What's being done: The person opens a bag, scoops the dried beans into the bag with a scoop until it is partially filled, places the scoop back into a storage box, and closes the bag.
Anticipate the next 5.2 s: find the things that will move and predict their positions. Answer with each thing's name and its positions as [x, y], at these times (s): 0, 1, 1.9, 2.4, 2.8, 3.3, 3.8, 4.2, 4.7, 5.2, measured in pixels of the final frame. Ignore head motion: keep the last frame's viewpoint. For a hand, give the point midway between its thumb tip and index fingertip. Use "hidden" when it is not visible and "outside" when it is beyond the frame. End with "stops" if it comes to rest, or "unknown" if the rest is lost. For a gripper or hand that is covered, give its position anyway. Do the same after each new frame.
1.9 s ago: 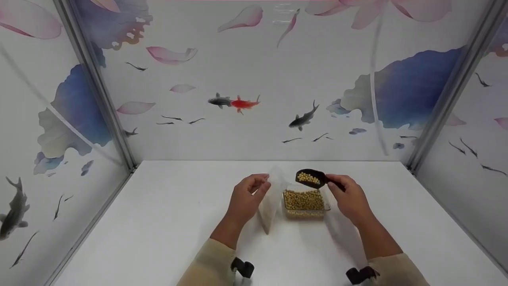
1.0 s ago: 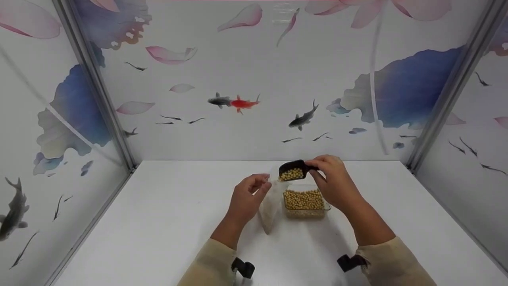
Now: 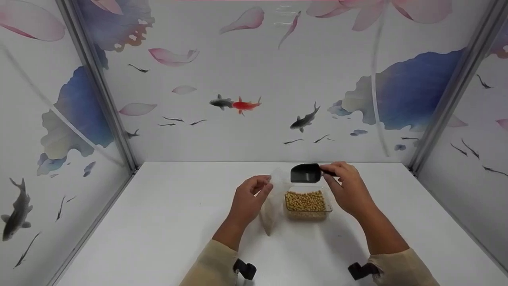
black plastic scoop: [308, 173] [321, 193] [317, 204] [312, 203] [311, 203] [310, 203] [308, 200] [310, 196] [313, 186] [309, 179]
right hand: [325, 172] [337, 190] [329, 203] [323, 203] [322, 202] [321, 201] [323, 198] [326, 195] [330, 187] [326, 179]

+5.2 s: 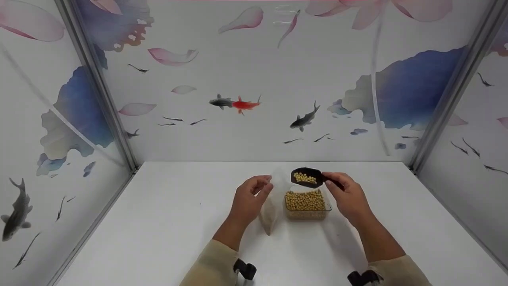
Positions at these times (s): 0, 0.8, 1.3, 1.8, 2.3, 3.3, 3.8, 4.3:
black plastic scoop: [309, 178] [295, 173] [299, 172] [316, 176] [321, 183] [319, 190] [312, 198] [310, 200]
right hand: [326, 179] [311, 171] [316, 171] [333, 175] [336, 182] [331, 188] [324, 195] [319, 196]

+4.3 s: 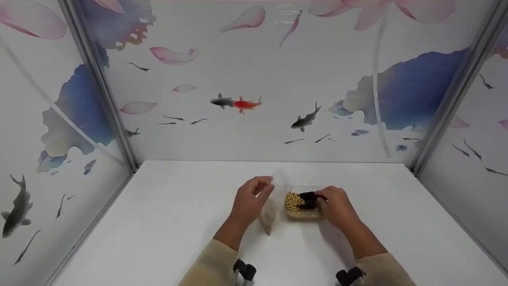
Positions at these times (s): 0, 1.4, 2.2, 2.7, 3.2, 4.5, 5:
black plastic scoop: [310, 200] [301, 199] [307, 194] [312, 185] [310, 175] [304, 176] [320, 175]
right hand: [319, 197] [313, 197] [324, 192] [329, 184] [329, 176] [321, 176] [338, 175]

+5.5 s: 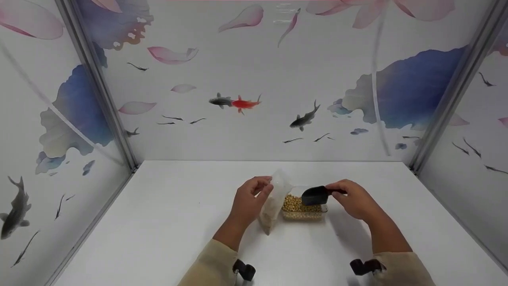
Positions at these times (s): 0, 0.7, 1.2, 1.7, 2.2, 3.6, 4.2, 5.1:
black plastic scoop: [317, 195] [311, 203] [306, 203] [303, 203] [299, 203] [311, 180] [303, 177] [303, 178]
right hand: [332, 191] [321, 200] [315, 201] [312, 202] [311, 200] [328, 181] [320, 177] [319, 177]

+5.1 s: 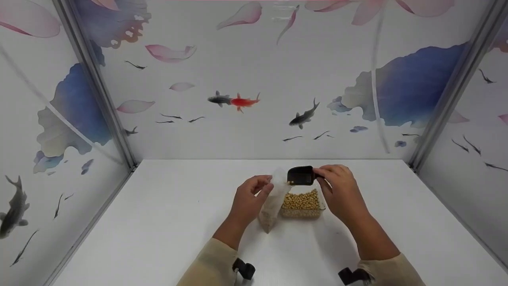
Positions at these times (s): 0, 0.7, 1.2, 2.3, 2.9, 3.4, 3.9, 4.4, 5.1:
black plastic scoop: [302, 176] [313, 179] [310, 194] [296, 200] [302, 191] [307, 183] [311, 174] [304, 174] [304, 174]
right hand: [318, 175] [328, 179] [322, 190] [309, 195] [317, 189] [323, 182] [328, 175] [321, 174] [320, 174]

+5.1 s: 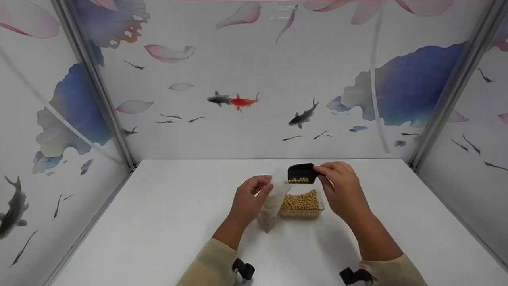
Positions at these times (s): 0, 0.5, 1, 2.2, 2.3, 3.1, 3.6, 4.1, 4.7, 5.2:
black plastic scoop: [303, 173] [305, 172] [313, 181] [307, 201] [304, 201] [297, 200] [299, 196] [307, 186] [307, 174] [303, 176]
right hand: [319, 173] [322, 173] [330, 179] [318, 198] [316, 198] [310, 196] [313, 193] [322, 184] [326, 174] [319, 175]

